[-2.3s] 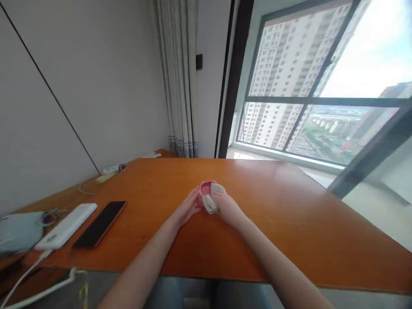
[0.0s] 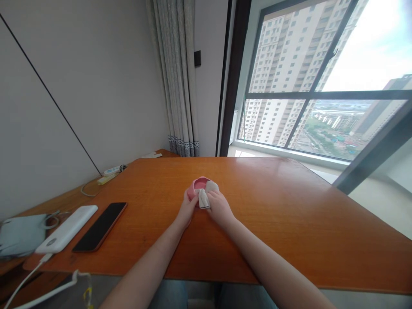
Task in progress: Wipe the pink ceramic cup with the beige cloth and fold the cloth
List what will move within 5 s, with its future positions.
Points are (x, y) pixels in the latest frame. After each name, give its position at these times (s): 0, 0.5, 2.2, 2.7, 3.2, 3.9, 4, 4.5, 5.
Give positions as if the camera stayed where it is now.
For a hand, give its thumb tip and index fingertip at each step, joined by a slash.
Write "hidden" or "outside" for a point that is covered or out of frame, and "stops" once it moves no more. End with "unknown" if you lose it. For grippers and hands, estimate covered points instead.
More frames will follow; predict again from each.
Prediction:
pink ceramic cup: (201, 191) (202, 190) (196, 195) (198, 191) (197, 191) (194, 192) (198, 189) (195, 191) (195, 197)
beige cloth: (207, 195) (207, 195) (202, 201) (203, 198) (204, 197) (198, 203) (200, 199) (199, 201) (208, 193)
left hand: (200, 193)/(195, 187) (198, 189)/(200, 189) (191, 187)/(193, 182) (194, 190)/(192, 184) unknown
right hand: (204, 202)/(204, 203) (204, 202)/(204, 203) (202, 207)/(201, 210) (203, 205)/(201, 207) (203, 204)/(201, 205) (200, 208)/(197, 209) (201, 206)/(198, 206) (199, 207)/(198, 209) (212, 196)/(207, 188)

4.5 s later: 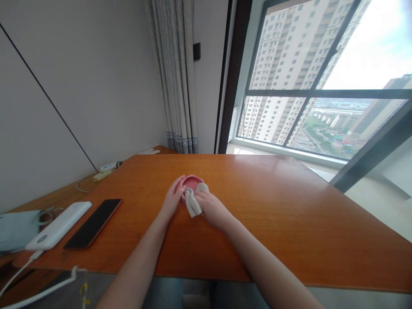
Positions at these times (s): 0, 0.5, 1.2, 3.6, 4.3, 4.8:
pink ceramic cup: (191, 189) (191, 195) (197, 190) (204, 210) (202, 198) (202, 203)
beige cloth: (195, 199) (204, 191) (212, 182) (207, 186) (214, 181) (209, 183)
left hand: (185, 186)/(185, 176) (184, 183)/(190, 178) (187, 183)/(192, 179) (197, 195)/(205, 195) (192, 185)/(202, 185) (196, 190)/(201, 189)
right hand: (195, 205)/(193, 206) (208, 194)/(203, 185) (210, 184)/(206, 178) (207, 191)/(203, 186) (210, 183)/(206, 178) (207, 186)/(203, 182)

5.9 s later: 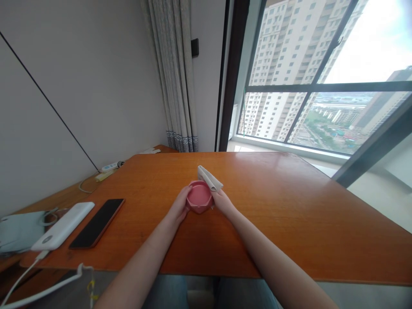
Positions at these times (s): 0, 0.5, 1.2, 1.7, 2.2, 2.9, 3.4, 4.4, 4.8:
pink ceramic cup: (200, 197) (201, 191) (198, 191) (201, 189) (208, 200) (207, 194) (207, 200) (209, 197) (200, 186)
beige cloth: (210, 180) (215, 181) (214, 192) (213, 200) (224, 202) (222, 199) (224, 199) (223, 194) (215, 196)
left hand: (194, 186)/(197, 185) (190, 183)/(196, 180) (189, 184)/(194, 182) (196, 186)/(195, 181) (198, 190)/(205, 193) (200, 191)/(201, 186) (197, 189)/(206, 191) (201, 196)/(205, 188) (194, 186)/(193, 181)
right hand: (207, 184)/(203, 178) (210, 184)/(208, 175) (213, 184)/(209, 183) (212, 184)/(207, 183) (212, 188)/(210, 192) (213, 184)/(209, 185) (212, 185)/(209, 188) (213, 184)/(209, 186) (211, 185)/(207, 184)

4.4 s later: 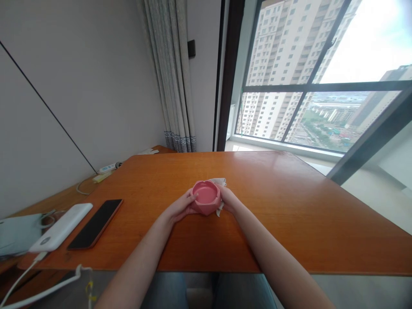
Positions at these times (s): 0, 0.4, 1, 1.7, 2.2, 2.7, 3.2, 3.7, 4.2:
pink ceramic cup: (206, 197) (197, 185) (195, 183) (217, 185) (271, 187) (274, 189) stops
beige cloth: (220, 193) (213, 195) (203, 210) (203, 208) (203, 208) (203, 208) (204, 207) (200, 199) (208, 192)
left hand: (198, 196)/(202, 188) (192, 186)/(191, 181) (190, 184)/(191, 179) (192, 184)/(197, 185) (194, 188)/(194, 190) (192, 195)/(191, 194) (205, 205)/(205, 205) (190, 190)/(190, 183) (188, 193)/(185, 196)
right hand: (210, 183)/(207, 185) (209, 184)/(204, 183) (208, 192)/(211, 183) (227, 183)/(221, 179) (281, 185)/(278, 185) (283, 183)/(286, 186) (219, 196)/(220, 202) (213, 202)/(215, 200) (233, 189)/(232, 186)

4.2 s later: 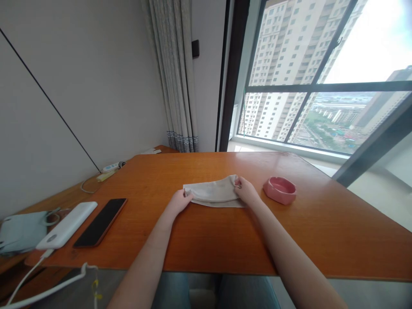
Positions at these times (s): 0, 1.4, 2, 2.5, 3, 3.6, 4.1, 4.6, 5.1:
beige cloth: (212, 192) (218, 195) (217, 195) (201, 194) (208, 199) (210, 197) (211, 199) (210, 199) (249, 205)
left hand: (192, 193)/(189, 195) (186, 197)/(187, 197) (189, 199)/(187, 198) (182, 181)/(178, 184) (216, 216)/(218, 192) (213, 216)/(211, 191) (208, 198)/(208, 192) (210, 205)/(204, 191) (207, 199)/(204, 193)
right hand: (237, 190)/(236, 186) (249, 207)/(252, 205) (222, 202)/(222, 205) (210, 204)/(215, 193) (217, 187)/(213, 185) (220, 198)/(220, 182) (223, 199)/(219, 187) (217, 197)/(220, 183) (258, 198)/(254, 178)

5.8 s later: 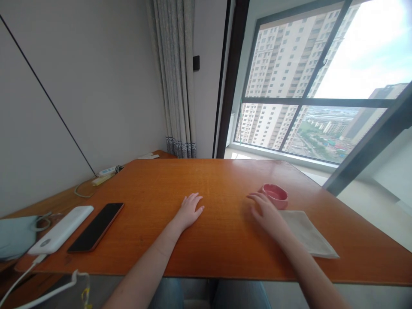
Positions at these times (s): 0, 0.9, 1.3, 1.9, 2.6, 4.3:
pink ceramic cup: (274, 197) (274, 197) (274, 197) (272, 196) (207, 200) (140, 196)
beige cloth: (305, 233) (305, 233) (305, 233) (305, 233) (305, 233) (279, 222)
left hand: (204, 207)/(203, 199) (201, 217)/(206, 213) (202, 216)/(206, 214) (206, 215)/(204, 217) (207, 217)/(208, 210) (211, 240)/(215, 235)
right hand: (253, 208)/(246, 197) (200, 212)/(191, 206) (201, 212)/(193, 206) (271, 202)/(279, 199) (210, 215)/(211, 206) (278, 211)/(273, 208)

